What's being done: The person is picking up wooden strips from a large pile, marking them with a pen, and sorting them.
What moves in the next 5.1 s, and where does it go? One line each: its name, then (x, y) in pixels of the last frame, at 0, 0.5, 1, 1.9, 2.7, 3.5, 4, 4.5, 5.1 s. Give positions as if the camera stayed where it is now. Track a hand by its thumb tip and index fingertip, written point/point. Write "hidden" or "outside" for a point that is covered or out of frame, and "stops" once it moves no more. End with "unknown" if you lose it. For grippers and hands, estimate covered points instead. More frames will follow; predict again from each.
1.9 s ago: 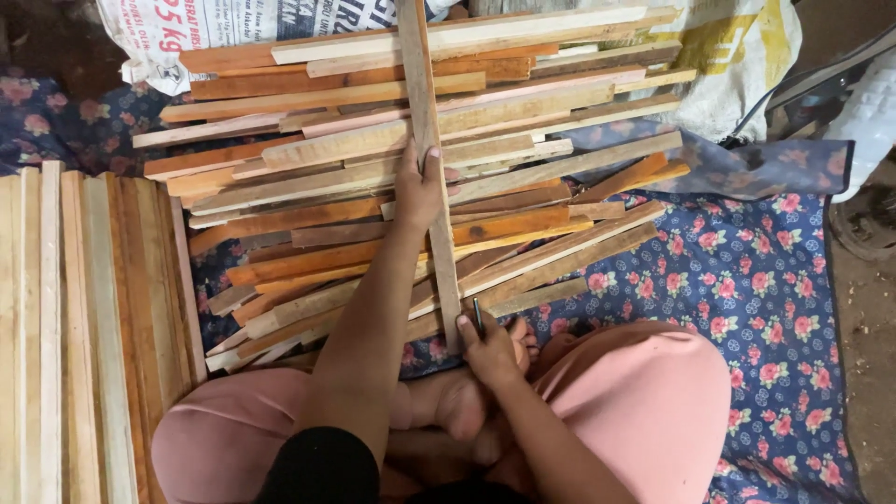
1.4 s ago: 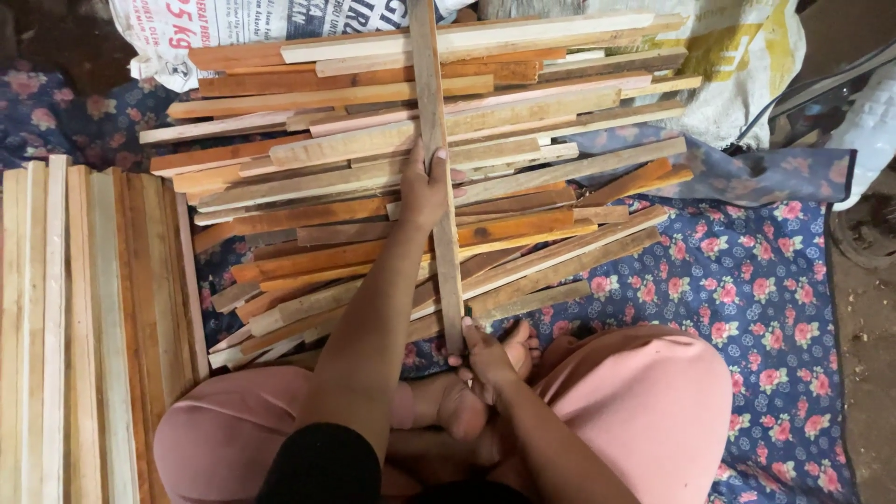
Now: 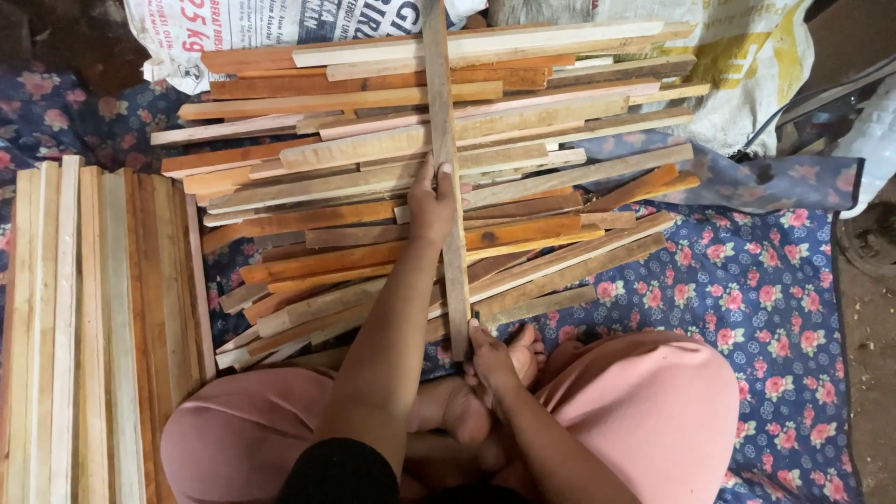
black pen: (476, 318) (475, 316) (474, 317) (504, 150) outside outside outside (488, 98) (495, 192)
orange-tan wooden strip: (461, 224) (460, 195) (459, 166) (454, 159) (454, 148) (455, 154) (454, 151) hidden hidden
right hand: (473, 319)/(461, 335) (471, 318)/(458, 337) (473, 322)/(454, 345) (540, 111)/(507, 118) outside outside outside (461, 87)/(457, 89) (466, 191)/(464, 191)

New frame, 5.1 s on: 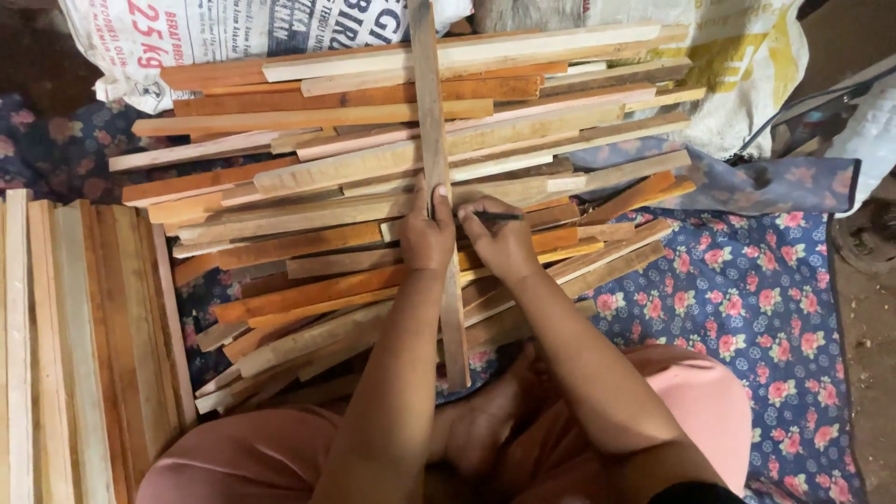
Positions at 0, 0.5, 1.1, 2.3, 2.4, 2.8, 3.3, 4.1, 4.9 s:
grey-brown wooden template strip: (435, 179) (436, 180) (435, 179) (422, 187) (422, 190) (415, 205) (418, 206) (418, 206) (401, 191)
black pen: (493, 216) (497, 292) (499, 357) (498, 337) (493, 340) (508, 345) (504, 331) (17, 341) (394, 335)
orange-tan wooden strip: hidden hidden hidden (449, 193) (445, 194) (453, 209) (439, 290) outside outside
left hand: (440, 188)/(423, 168) (439, 189)/(421, 170) (439, 191)/(421, 173) (446, 194)/(430, 197) (444, 200)/(427, 199) (426, 244)/(403, 225) (437, 416)/(440, 396) outside outside
right hand: (461, 216)/(459, 216) (467, 282)/(467, 282) (470, 347)/(469, 344) (467, 355)/(466, 346) (465, 356)/(467, 347) (476, 361)/(477, 364) (473, 322)/(467, 342) outside/(20, 383) (363, 348)/(390, 325)

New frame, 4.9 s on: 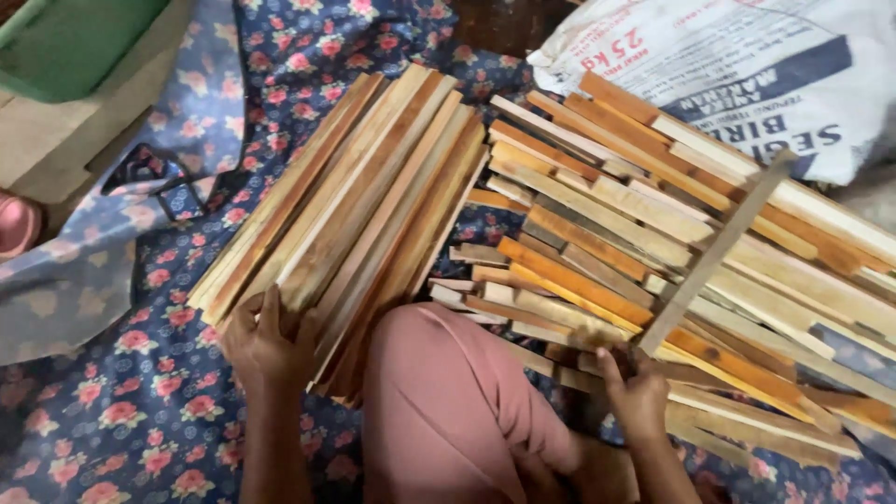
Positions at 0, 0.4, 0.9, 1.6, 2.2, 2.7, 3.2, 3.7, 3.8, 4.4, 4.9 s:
grey-brown wooden template strip: (704, 269) (688, 278) (756, 337) (841, 384) (811, 352) (705, 287) (693, 267) (700, 269) (699, 268) (702, 272) (678, 271)
black pen: (626, 361) (605, 381) (657, 426) outside (685, 450) (634, 406) (629, 399) (631, 398) (628, 398) (658, 410) (658, 443)
pale yellow wooden strip: hidden (605, 332) (626, 347) (631, 437) (703, 303) (724, 300) (731, 279) (737, 281) (737, 279) (739, 283) (719, 280)
left hand: (313, 312)/(275, 286) (546, 333)/(546, 312) (571, 340)/(585, 318) (504, 428)/(502, 431) (639, 378)/(625, 361) (659, 357)/(648, 340) (718, 286)/(705, 248) (721, 289)/(717, 256) (720, 287)/(716, 255) (716, 290)/(716, 257) (706, 284)/(697, 251)
right hand: (597, 351)/(620, 351) (589, 383)/(622, 386) (690, 449)/(700, 465) (735, 496)/(735, 499) (703, 477)/(717, 479) (629, 405)/(657, 397) (630, 398)/(666, 385) (626, 394)/(671, 380) (625, 395)/(670, 380) (648, 403)/(670, 392) (646, 435)/(624, 437)

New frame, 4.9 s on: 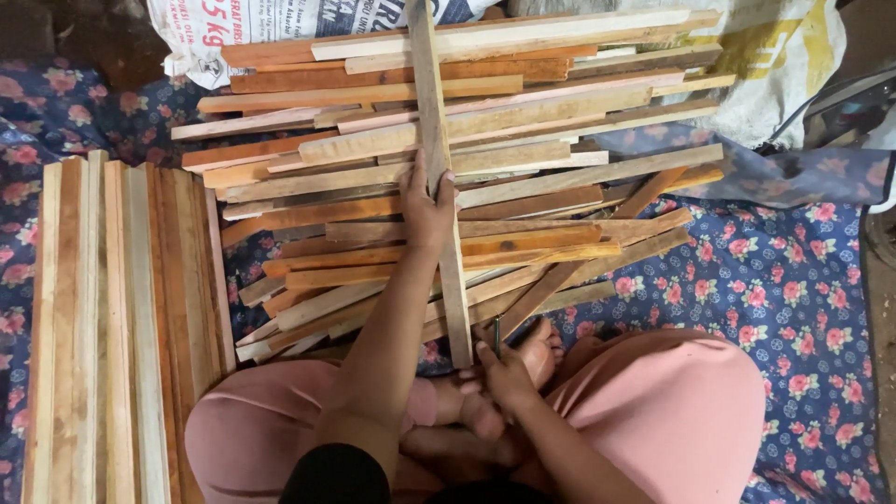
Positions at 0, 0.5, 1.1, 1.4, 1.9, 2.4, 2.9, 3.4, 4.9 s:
black pen: (497, 336) (493, 332) (489, 328) (488, 326) (532, 196) outside outside (473, 104) (498, 364)
right hand: (479, 340)/(473, 350) (467, 343)/(467, 346) (467, 332)/(462, 355) (467, 331)/(463, 351) (510, 180)/(494, 208) outside outside (448, 104)/(443, 100) (473, 359)/(471, 356)

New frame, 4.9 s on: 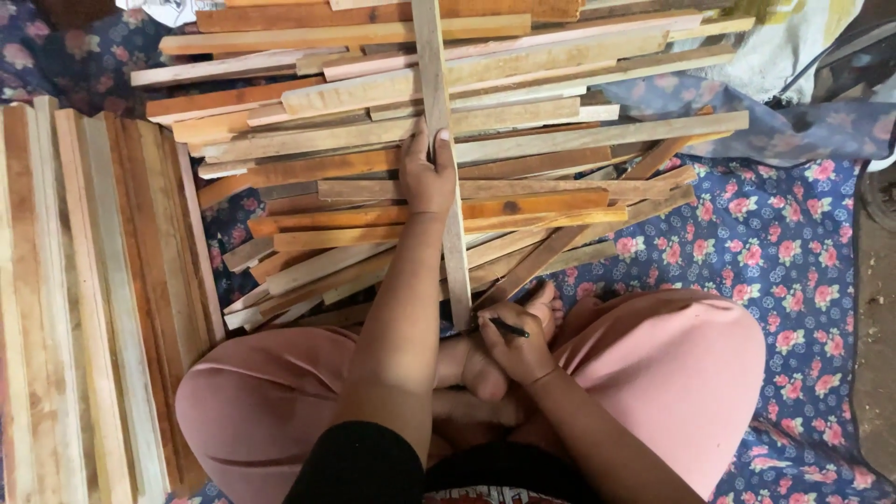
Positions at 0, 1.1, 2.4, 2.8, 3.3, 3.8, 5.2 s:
grey-brown wooden template strip: (438, 129) (413, 139) (419, 141) (419, 141) (420, 148) (416, 157) (671, 126)
black pen: (505, 326) (506, 278) (111, 252) (93, 247) (446, 245) (436, 285) (618, 354)
pale yellow wooden strip: (448, 123) (453, 142) (153, 280) (135, 286) (123, 276) (87, 312) (87, 312)
pink and orange wooden strip: hidden hidden hidden hidden hidden (388, 234) (428, 160)
left hand: (446, 134)/(425, 116) (413, 132)/(411, 123) outside/(54, 479) (97, 456)/(14, 447) (118, 410)/(6, 408) (372, 250)/(371, 224) (424, 249)/(414, 226)
right hand: (480, 322)/(478, 319) (478, 284)/(478, 295) (85, 292)/(104, 275) (65, 284)/(104, 266) (418, 258)/(423, 248) (421, 304)/(452, 277) (597, 344)/(600, 326)

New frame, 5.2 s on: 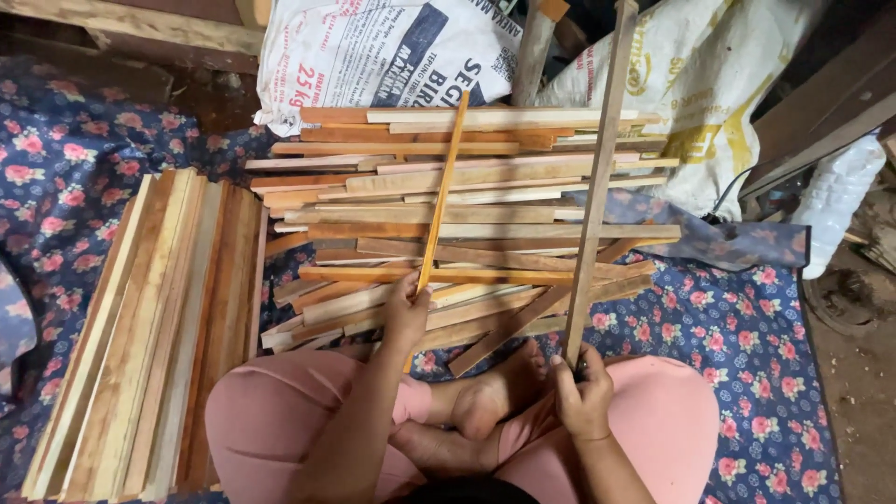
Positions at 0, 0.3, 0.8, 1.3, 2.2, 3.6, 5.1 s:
grey-brown wooden template strip: (596, 196) (581, 195) (464, 194) (444, 190) stops
black pen: (577, 371) (571, 363) (469, 314) (442, 319) (448, 340) (439, 351) (472, 328)
pink and orange wooden strip: (437, 224) (451, 216) (451, 206) (452, 193) stops
left hand: (428, 291)/(422, 274) (443, 280)/(440, 272) (441, 242)/(434, 236) (454, 196)/(437, 182) (451, 200)/(436, 185) stops
right hand: (559, 361)/(562, 348) (552, 357)/(556, 345) (460, 314)/(473, 311) (438, 320)/(457, 306) (440, 352)/(460, 322) (440, 355)/(465, 326) (451, 327)/(450, 346)

